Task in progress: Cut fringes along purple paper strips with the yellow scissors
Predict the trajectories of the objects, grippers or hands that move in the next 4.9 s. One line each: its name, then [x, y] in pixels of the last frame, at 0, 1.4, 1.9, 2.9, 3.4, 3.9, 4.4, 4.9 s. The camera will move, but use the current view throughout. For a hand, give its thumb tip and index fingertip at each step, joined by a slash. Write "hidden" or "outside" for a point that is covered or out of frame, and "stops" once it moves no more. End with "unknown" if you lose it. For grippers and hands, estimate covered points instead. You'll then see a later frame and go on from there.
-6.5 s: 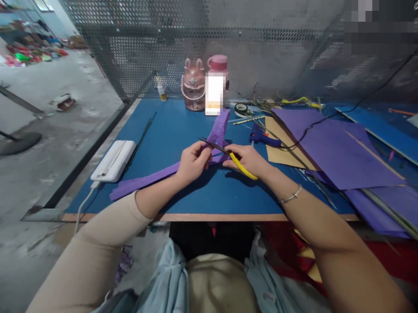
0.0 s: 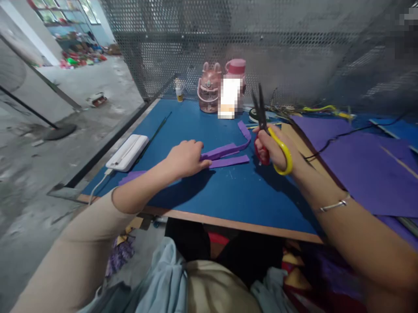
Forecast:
yellow-handled scissors: hidden [268, 162] [249, 171] stops
left hand: [217, 160]/[208, 154] [221, 155]/[221, 151] [226, 158]/[223, 157] [228, 162]/[229, 163] [228, 159]/[224, 160] [225, 160]/[226, 161] [226, 159]/[226, 162] [226, 160]/[227, 165]

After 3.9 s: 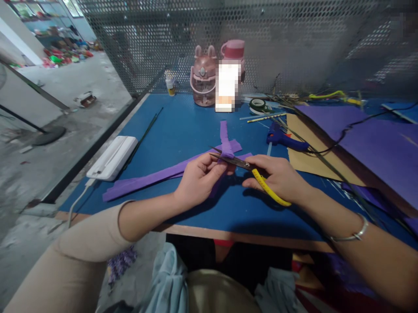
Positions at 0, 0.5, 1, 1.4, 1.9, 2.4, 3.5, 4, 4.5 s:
right hand: [240, 183]/[239, 165] [240, 199]/[238, 164] [239, 185]/[238, 166] [241, 196]/[239, 163] [243, 196]/[238, 167] [241, 188]/[240, 167] [241, 182]/[239, 165] [243, 198]/[238, 166] [240, 184]/[239, 167]

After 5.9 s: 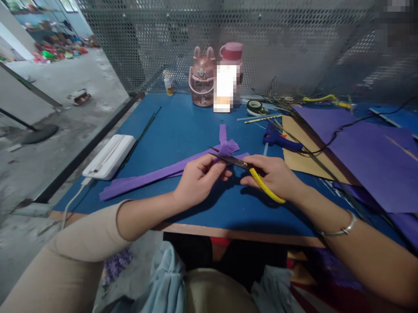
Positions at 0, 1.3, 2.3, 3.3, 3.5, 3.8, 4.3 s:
left hand: [226, 162]/[227, 168] [224, 160]/[225, 168] [227, 162]/[227, 172] [225, 163]/[225, 176] [223, 160]/[220, 176] [224, 159]/[223, 172] [219, 153]/[217, 167]
right hand: [238, 181]/[237, 164] [237, 187]/[236, 163] [238, 183]/[237, 165] [239, 182]/[239, 169] [240, 196]/[238, 168] [243, 203]/[237, 168] [237, 193]/[233, 160]

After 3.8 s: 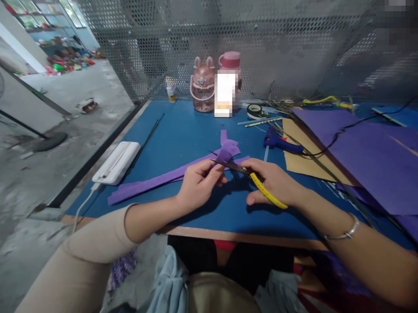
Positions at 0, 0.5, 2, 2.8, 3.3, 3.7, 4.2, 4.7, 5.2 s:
yellow-handled scissors: [252, 175] [247, 170] [249, 171] [253, 177] [251, 174] [242, 167] [248, 171] [248, 167] [248, 173]
purple paper strip: [223, 156] [223, 150] [226, 154] [232, 158] [230, 154] [220, 147] [226, 151] [225, 147] [228, 150]
left hand: [224, 164]/[224, 176] [220, 158]/[219, 171] [223, 164]/[221, 177] [225, 168]/[224, 183] [224, 165]/[223, 181] [217, 156]/[219, 169] [221, 161]/[221, 176] stops
right hand: [244, 206]/[238, 171] [239, 197]/[234, 164] [237, 183]/[237, 174] [243, 199]/[236, 175] [239, 194]/[237, 175] [237, 195]/[229, 167] [235, 185]/[234, 170] [239, 186]/[236, 170] [243, 194]/[231, 172]

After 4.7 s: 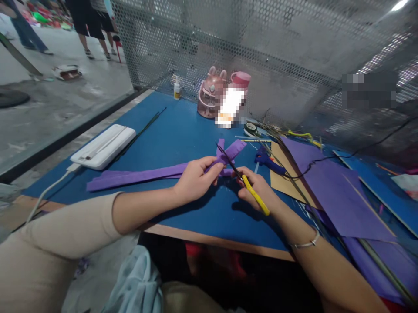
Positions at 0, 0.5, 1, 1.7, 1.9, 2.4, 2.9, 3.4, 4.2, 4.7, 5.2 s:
right hand: [235, 193]/[231, 178] [240, 201]/[227, 179] [233, 191]/[232, 181] [240, 203]/[225, 174] [240, 203]/[225, 174] [233, 194]/[228, 180] [232, 192]/[232, 180] [237, 200]/[226, 175] [234, 207]/[228, 174] [235, 199]/[227, 176] [232, 195]/[229, 182]

